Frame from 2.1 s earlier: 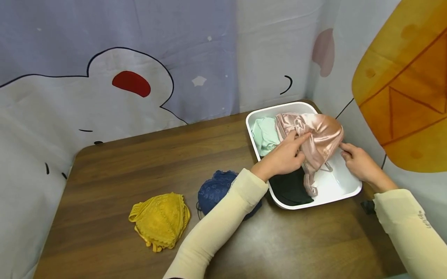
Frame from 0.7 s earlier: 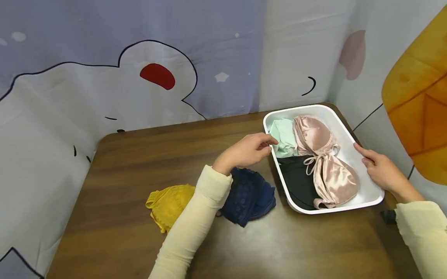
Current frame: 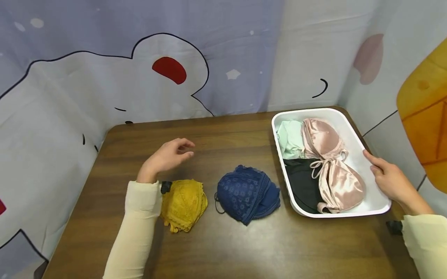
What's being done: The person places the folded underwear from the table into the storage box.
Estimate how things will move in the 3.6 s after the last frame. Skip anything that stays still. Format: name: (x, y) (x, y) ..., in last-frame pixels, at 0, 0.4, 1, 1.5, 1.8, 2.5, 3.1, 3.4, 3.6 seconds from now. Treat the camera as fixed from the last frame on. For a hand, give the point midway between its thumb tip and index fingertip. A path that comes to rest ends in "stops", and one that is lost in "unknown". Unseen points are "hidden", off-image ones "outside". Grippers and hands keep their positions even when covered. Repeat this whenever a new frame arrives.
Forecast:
yellow lace bra: (184, 204) (184, 204) (183, 208) (182, 207) (180, 194) (176, 156) (209, 127) (242, 118) (266, 116)
left hand: (193, 151) (175, 176) (177, 194) (172, 188) (169, 181) (163, 151) (192, 123) (224, 113) (248, 111)

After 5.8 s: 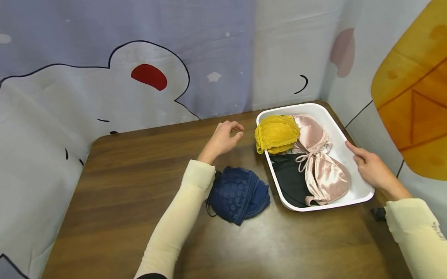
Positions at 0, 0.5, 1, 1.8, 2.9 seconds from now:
navy blue lace bra: (238, 195) (238, 195) (238, 195) (235, 190) (250, 150)
left hand: (241, 133) (226, 155) (225, 179) (224, 177) (231, 142)

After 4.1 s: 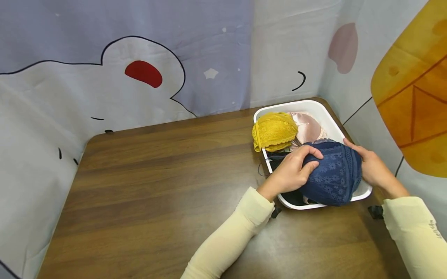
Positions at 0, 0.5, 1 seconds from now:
navy blue lace bra: (328, 172) (326, 167) (310, 166)
left hand: (315, 160) (309, 154) (286, 153)

